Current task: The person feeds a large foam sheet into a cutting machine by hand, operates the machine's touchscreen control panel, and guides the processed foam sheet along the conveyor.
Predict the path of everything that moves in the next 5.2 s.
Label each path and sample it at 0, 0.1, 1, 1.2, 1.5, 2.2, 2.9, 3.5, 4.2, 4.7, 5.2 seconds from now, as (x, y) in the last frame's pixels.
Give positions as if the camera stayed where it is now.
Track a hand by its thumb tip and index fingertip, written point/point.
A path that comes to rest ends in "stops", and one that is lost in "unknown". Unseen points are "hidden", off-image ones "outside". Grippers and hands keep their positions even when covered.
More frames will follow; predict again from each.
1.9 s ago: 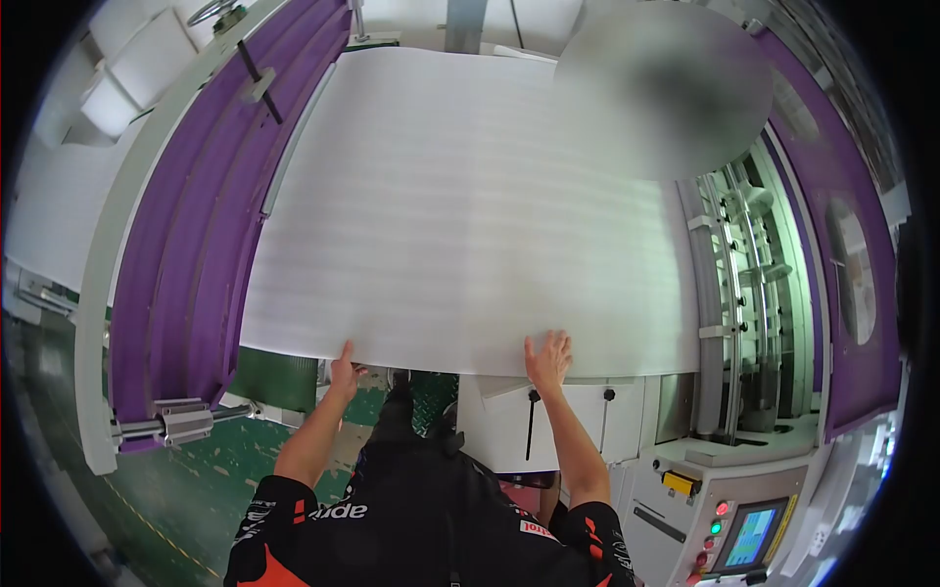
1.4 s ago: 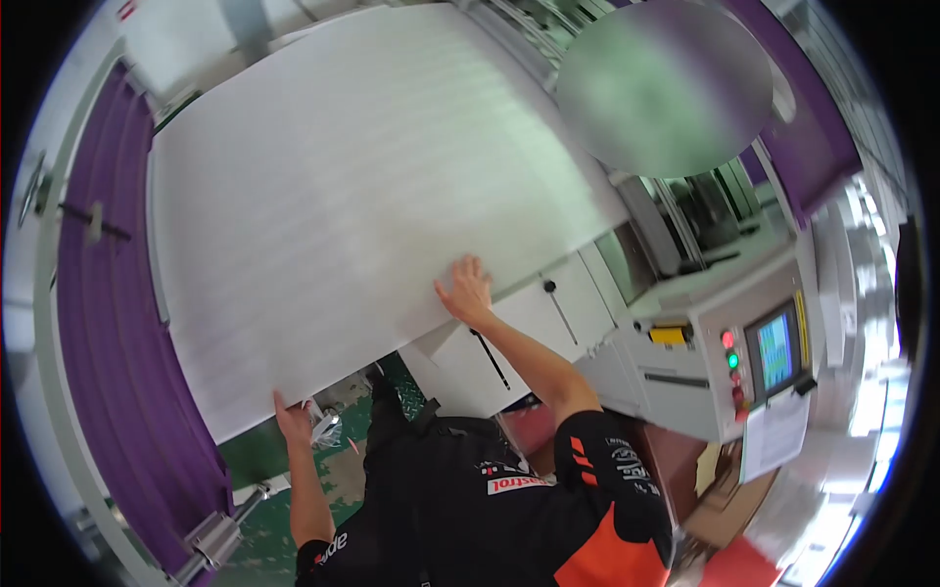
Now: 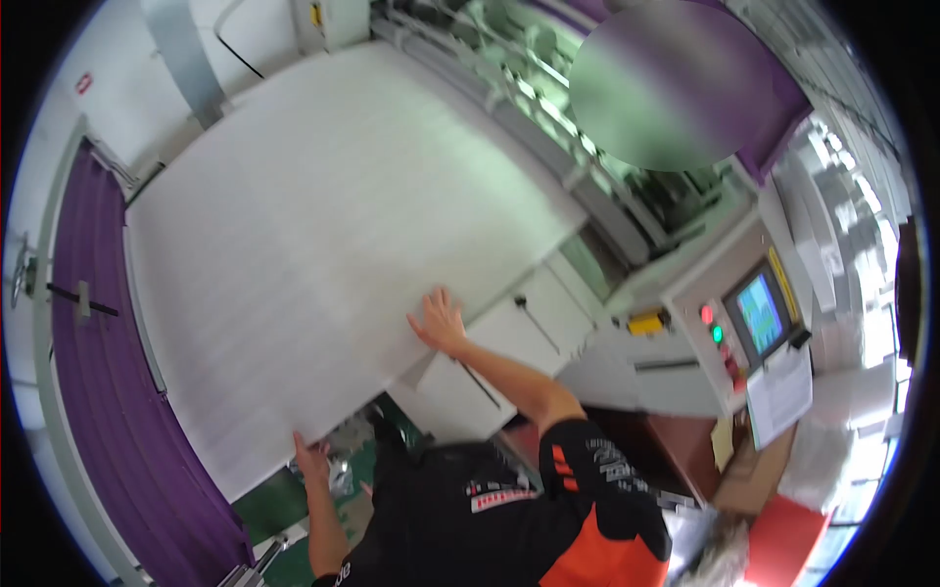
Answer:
large white foam sheet: (341, 247) (330, 240) (334, 242) (334, 242) (332, 245) (344, 248) (341, 249) (273, 282) (267, 299) (273, 282) (305, 257)
left hand: (295, 434)/(305, 427) (285, 440)/(296, 432) (312, 426)/(325, 420) (345, 411)/(360, 406) (290, 441)/(301, 431) (281, 447)/(291, 438) (331, 416)/(346, 411) (289, 444)/(304, 435) (276, 448)/(293, 442) (337, 411)/(355, 407) (292, 458)/(274, 426)

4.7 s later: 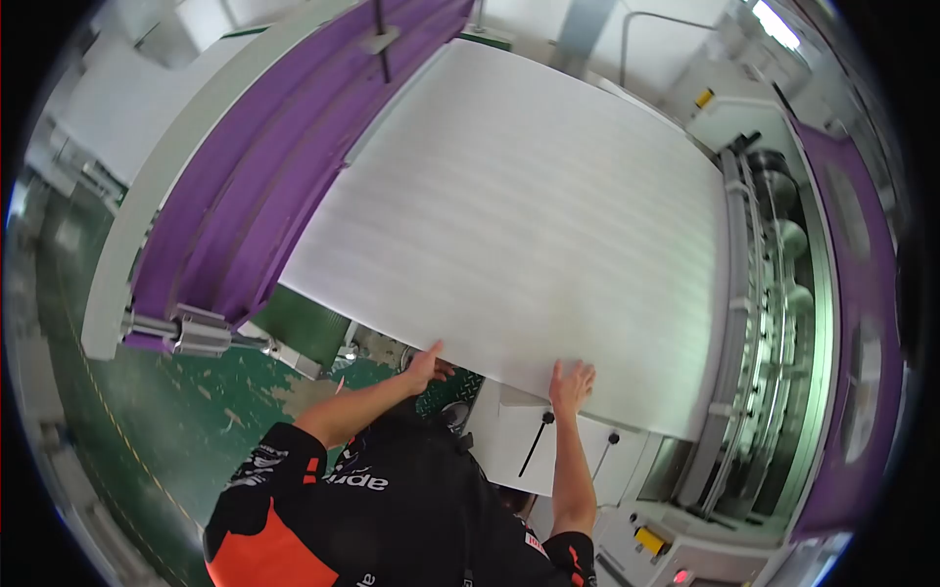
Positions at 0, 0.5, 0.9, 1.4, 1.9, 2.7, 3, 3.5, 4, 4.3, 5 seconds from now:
large white foam sheet: (521, 227) (563, 246) (563, 260) (553, 264) (555, 260) (562, 236) (563, 238) (571, 258) (585, 246) (586, 249) (576, 258)
left hand: (443, 346)/(453, 359) (370, 324)/(393, 295) (363, 319)/(387, 298) (370, 315)/(387, 300) (448, 369)/(467, 356) (355, 312)/(377, 287) (356, 313)/(377, 289) (407, 336)/(431, 318) (382, 334)/(386, 347) (364, 303)/(378, 313) (369, 307)/(380, 313)

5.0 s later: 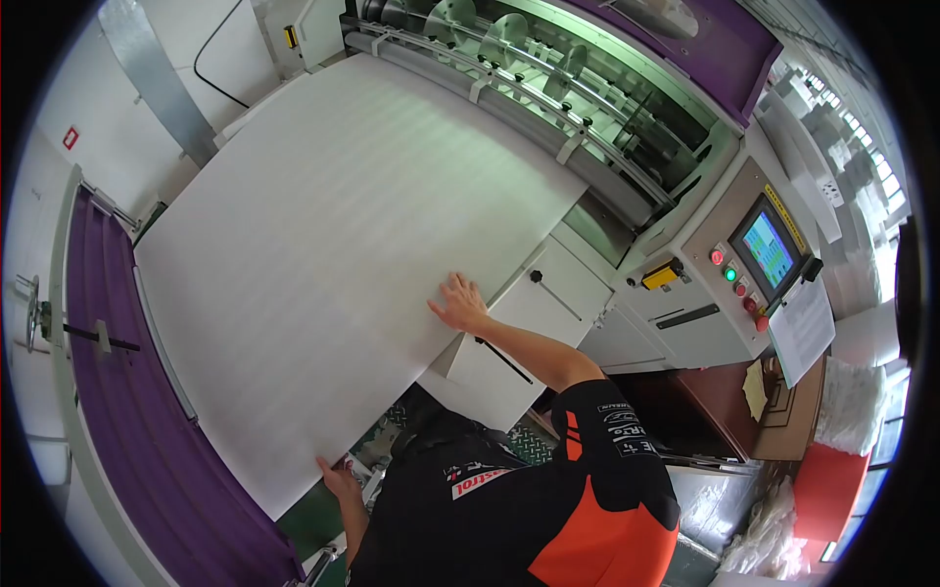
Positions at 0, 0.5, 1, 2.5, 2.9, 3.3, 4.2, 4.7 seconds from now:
large white foam sheet: (338, 252) (332, 258) (289, 284) (270, 314) (281, 298) (305, 271) (322, 266) (332, 259)
left hand: (319, 456)/(329, 448) (337, 441)/(351, 429) (320, 458)/(328, 448) (321, 452)/(332, 443) (309, 461)/(321, 450) (310, 461)/(321, 450) (316, 456)/(327, 444) (318, 453)/(328, 444)

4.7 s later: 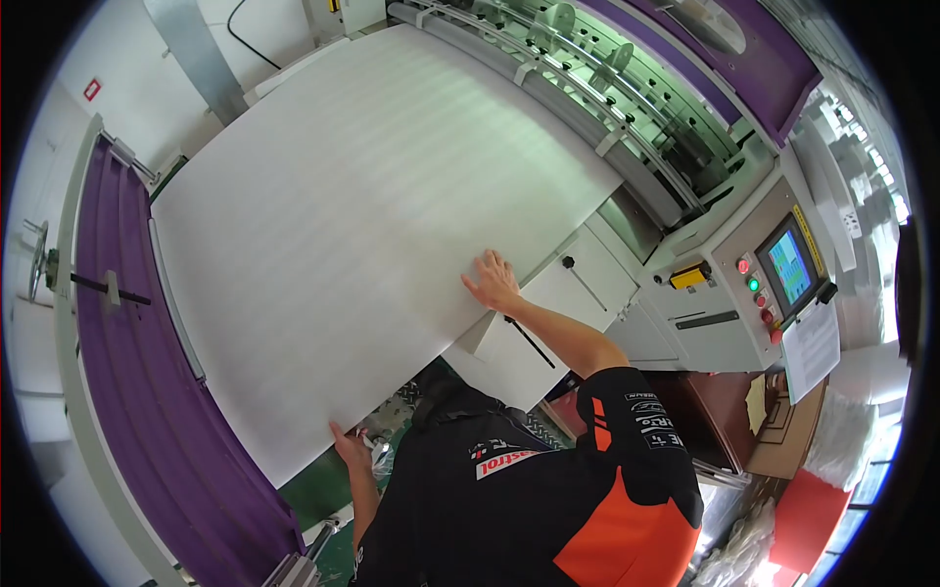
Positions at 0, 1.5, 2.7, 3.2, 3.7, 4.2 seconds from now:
large white foam sheet: (367, 223) (344, 229) (365, 233) stops
left hand: (330, 422)/(341, 413) (333, 425)/(342, 414) (375, 397)/(386, 388) (334, 420)/(345, 409) (326, 421)/(337, 411) (333, 424)/(344, 414)

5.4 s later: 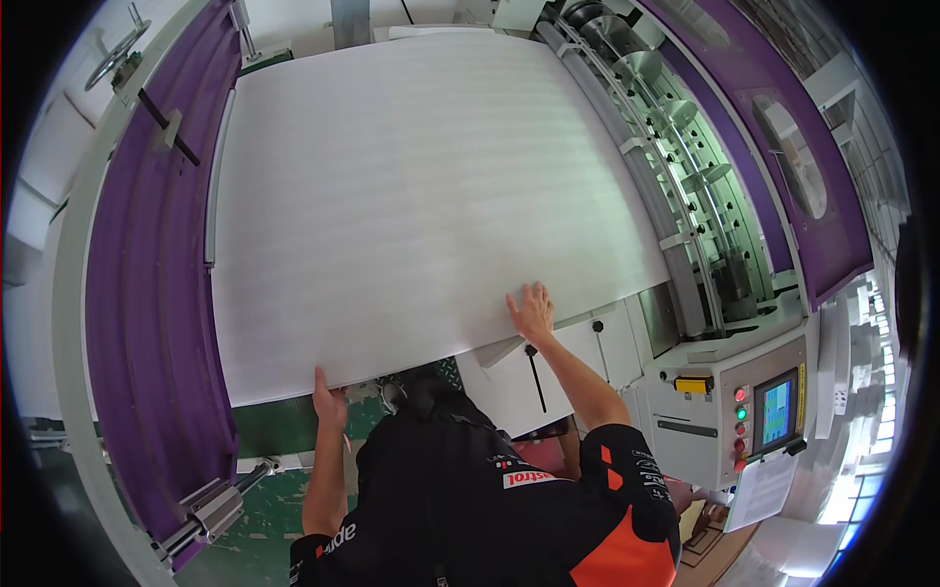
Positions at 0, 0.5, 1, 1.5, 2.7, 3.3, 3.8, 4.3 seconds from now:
large white foam sheet: (429, 208) (427, 208) (429, 207) (445, 210) (468, 219) (446, 207) stops
left hand: (316, 368)/(328, 363) (321, 368)/(333, 364) (382, 370)/(394, 369) (323, 369)/(337, 364) (374, 364)/(390, 360) (320, 369)/(331, 364) (314, 371)/(326, 366) (348, 368)/(362, 365)

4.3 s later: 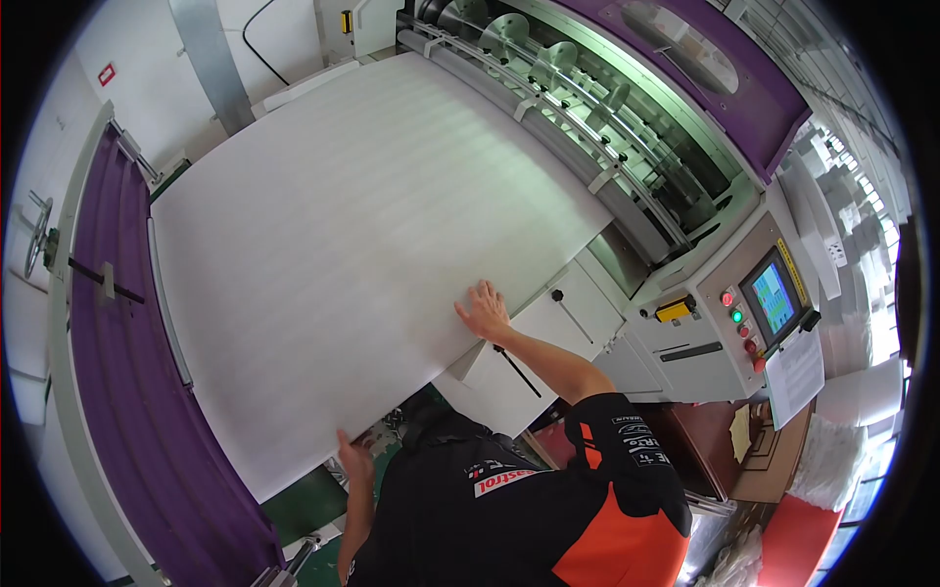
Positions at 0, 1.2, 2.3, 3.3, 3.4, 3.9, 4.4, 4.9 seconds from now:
left hand: (340, 430)/(353, 422) (315, 441)/(325, 432) (328, 439)/(337, 430) (318, 441)/(328, 432) (321, 440)/(332, 431) (352, 424)/(366, 416) (321, 439)/(332, 429) (319, 437)/(331, 427)

